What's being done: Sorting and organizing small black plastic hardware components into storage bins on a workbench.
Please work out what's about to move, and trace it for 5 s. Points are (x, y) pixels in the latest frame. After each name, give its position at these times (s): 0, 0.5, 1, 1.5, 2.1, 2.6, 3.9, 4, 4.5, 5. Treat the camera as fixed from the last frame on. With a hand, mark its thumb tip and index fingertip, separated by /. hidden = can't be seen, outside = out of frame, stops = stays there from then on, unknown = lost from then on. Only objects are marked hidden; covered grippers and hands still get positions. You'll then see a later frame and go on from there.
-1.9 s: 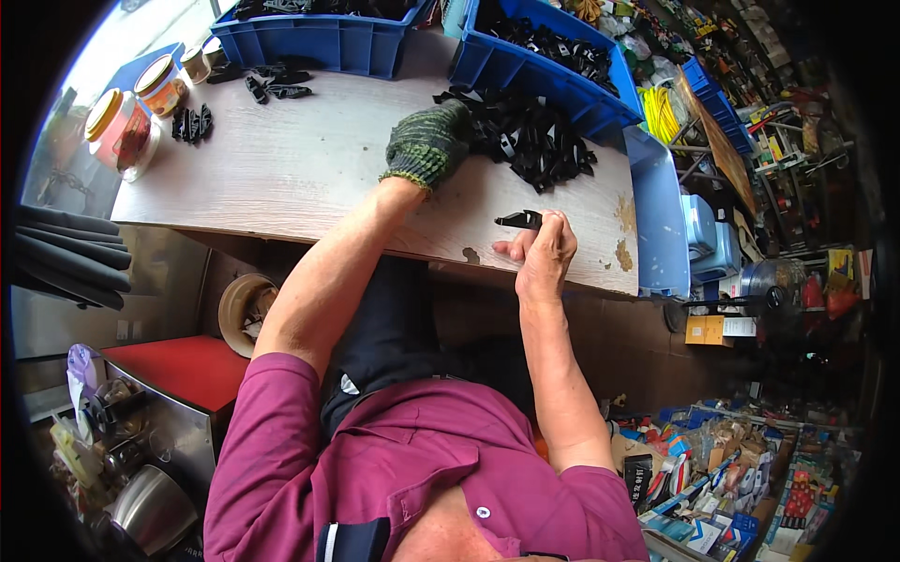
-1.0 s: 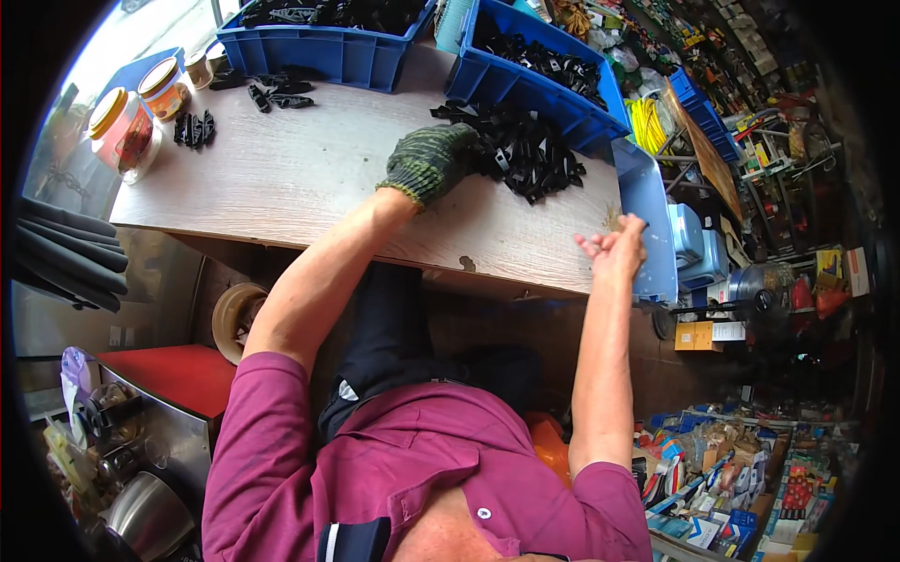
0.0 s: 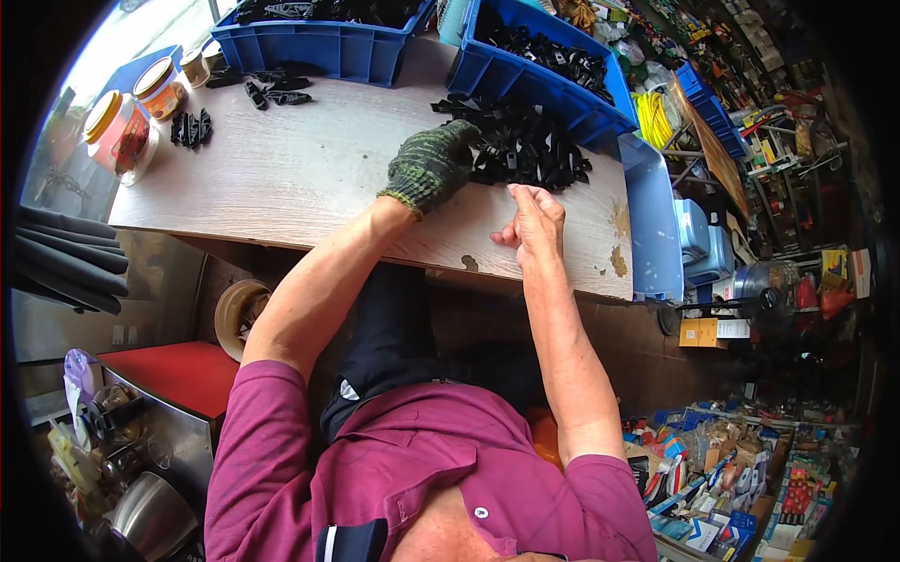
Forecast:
black plastic clip body: (256, 96) (256, 96) (256, 96) (256, 96) hidden hidden hidden hidden (625, 195) hidden
left hand: (468, 157)/(474, 141) (475, 184)/(474, 171) (468, 160)/(473, 143) (479, 179)/(491, 161) (296, 91)/(304, 64) (290, 142)/(297, 122) (487, 213)/(486, 191) (488, 212)/(487, 190) (480, 185)/(483, 175) (489, 182)/(488, 172)
right hand: (514, 182)/(512, 192) (492, 168)/(495, 175) (502, 178)/(499, 182) (506, 176)/(491, 187) (515, 181)/(497, 212) (513, 182)/(503, 222) (515, 203)/(504, 222) (516, 203)/(505, 221) (641, 200)/(629, 212) (537, 192)/(529, 196)

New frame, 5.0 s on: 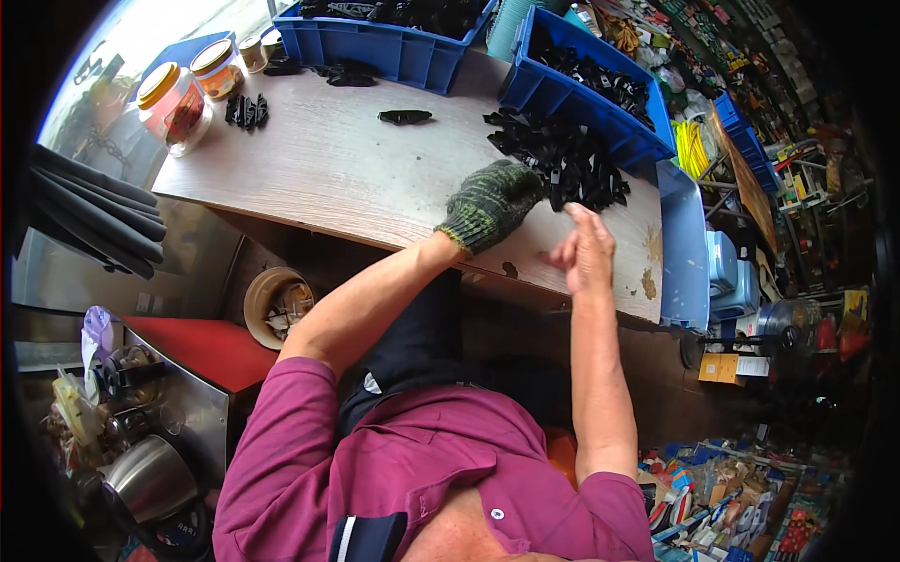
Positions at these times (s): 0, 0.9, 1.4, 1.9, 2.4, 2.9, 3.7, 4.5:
black plastic clip body: (405, 117) (437, 130) (457, 139) (523, 220) (549, 234) (570, 231) hidden hidden
left hand: (536, 196)/(536, 186) (450, 132)/(441, 107) (465, 147)/(455, 129) (511, 222)/(503, 212) (537, 228)/(537, 210) (538, 233)/(538, 211) (542, 247)/(546, 228) (542, 217)/(543, 204)
right hand: (580, 210)/(572, 214) (568, 208)/(550, 228) (577, 213)/(561, 233) (579, 214)/(557, 229) (575, 226)/(560, 242) (604, 223)/(589, 243) (574, 192)/(574, 201) (577, 211)/(575, 223)

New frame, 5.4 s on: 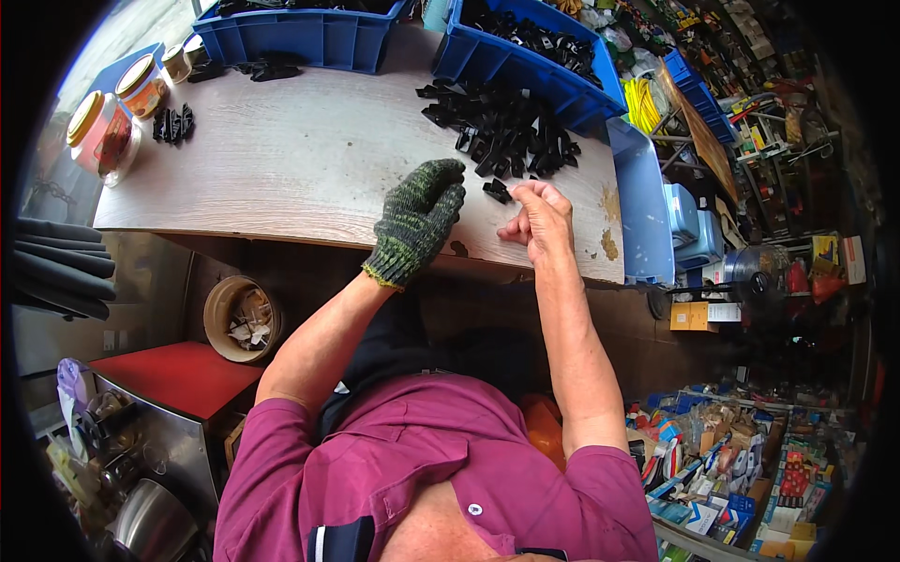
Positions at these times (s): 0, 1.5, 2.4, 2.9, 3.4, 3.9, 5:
black plastic clip body: hidden hidden hidden hidden (299, 125) (405, 181) (524, 186)
small black plastic lever: (496, 191) hidden hidden (472, 187) (474, 187) (484, 186) hidden
left hand: (455, 189)/(457, 167) (467, 197)/(467, 179) (455, 188)/(456, 169) (285, 73)/(288, 60) (297, 133)/(289, 122) (388, 191)/(385, 173) (462, 199)/(460, 175)
right hand: (512, 185)/(517, 186) (465, 177)/(467, 174) (472, 173)/(467, 177) (485, 170)/(475, 196) (489, 171)/(471, 187) (501, 172)/(476, 183) (552, 175)/(537, 189)

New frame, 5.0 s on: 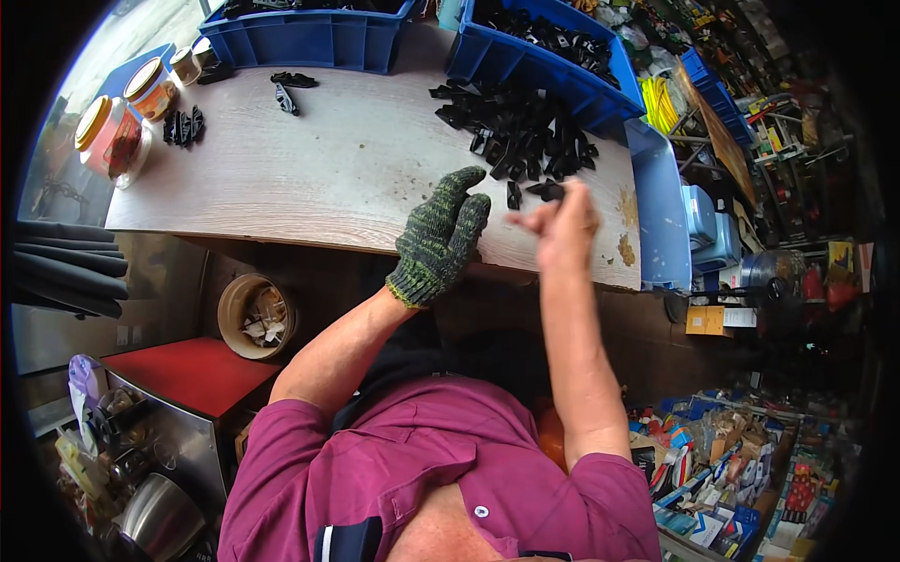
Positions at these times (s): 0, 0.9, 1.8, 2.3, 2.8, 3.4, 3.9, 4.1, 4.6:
black clip body with shiny face: (285, 100) (285, 100) (324, 110) (345, 116) (474, 205) (506, 211) (510, 216) (503, 214) (515, 222)
small black plastic lever: hidden (527, 200) (496, 206) (499, 208) (516, 201) (520, 206) hidden hidden hidden
left hand: (482, 204)/(481, 179) (504, 218)/(502, 185) (295, 107)/(307, 81) (343, 108)/(345, 89) (456, 208)/(458, 193) (480, 211)/(482, 199) (494, 225)/(493, 195) (479, 223)/(482, 190) (500, 206)/(499, 188)
right hand: (574, 180)/(559, 195) (524, 185)/(532, 202) (508, 184)/(503, 215) (513, 189)/(506, 217) (537, 189)/(514, 212) (537, 197)/(519, 214) (535, 201)/(523, 222) (532, 201)/(521, 222) (540, 208)/(529, 225)

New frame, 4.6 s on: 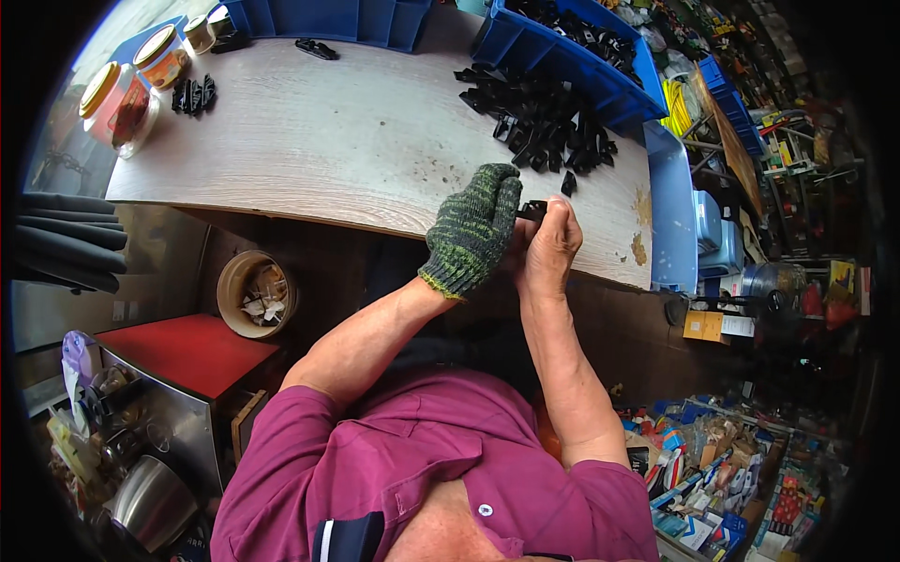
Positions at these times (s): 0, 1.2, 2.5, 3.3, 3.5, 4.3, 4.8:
black plastic clip body: (316, 49) (316, 49) (399, 104) (387, 109) (387, 109) (396, 109) (502, 201)
small black plastic lever: (568, 183) (568, 183) (577, 185) (523, 187) (518, 204) (523, 221) (532, 188)
left hand: (515, 194)/(515, 176) (530, 212)/(527, 189) (389, 113)/(404, 94) (521, 211)/(501, 206) (506, 224)/(493, 214) (403, 111)/(380, 91) (488, 199)/(482, 187)
right hand: (555, 199)/(543, 215) (551, 200)/(546, 226) (575, 169)/(582, 182) (537, 182)/(525, 183) (528, 180)/(514, 193) (542, 202)/(522, 227) (555, 178)/(524, 186)

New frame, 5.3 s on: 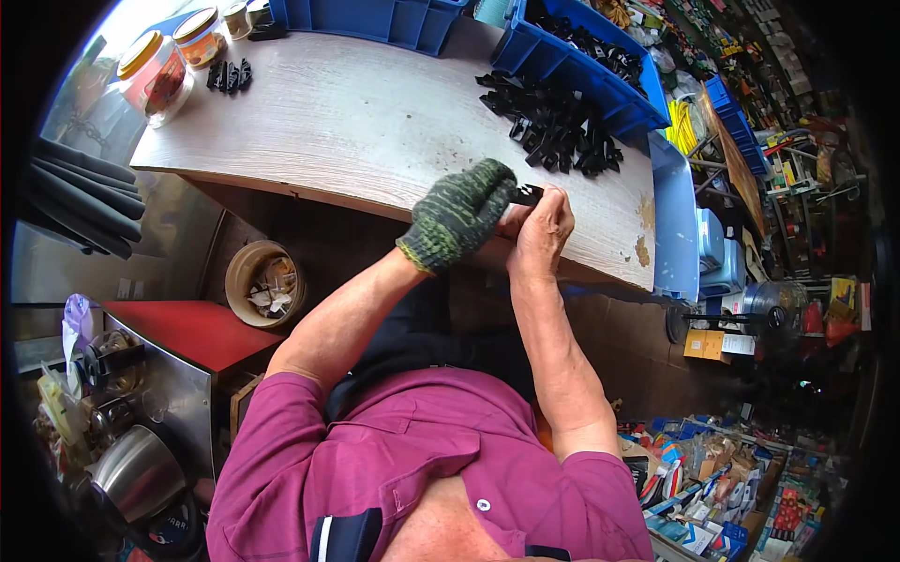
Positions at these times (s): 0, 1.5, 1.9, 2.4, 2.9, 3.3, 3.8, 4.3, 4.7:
black plastic clip body: hidden hidden (280, 45) (279, 62) (404, 112) (425, 126) (450, 142) (474, 159) (452, 141)
left hand: (502, 199)/(504, 182) (288, 30)/(282, 16) (273, 46)/(273, 36) (275, 73)/(274, 58) (373, 131)/(404, 113) (414, 140)/(417, 126) (450, 148)/(450, 135) (469, 162)/(459, 137) (504, 174)/(504, 145)
right hand: (553, 185)/(533, 192) (551, 182)/(533, 193) (551, 183)/(534, 194) (550, 183)/(531, 194) (556, 187)/(541, 205) (674, 216)/(661, 223) (586, 175)/(588, 173) (589, 175)/(591, 181) (585, 178)/(583, 186)

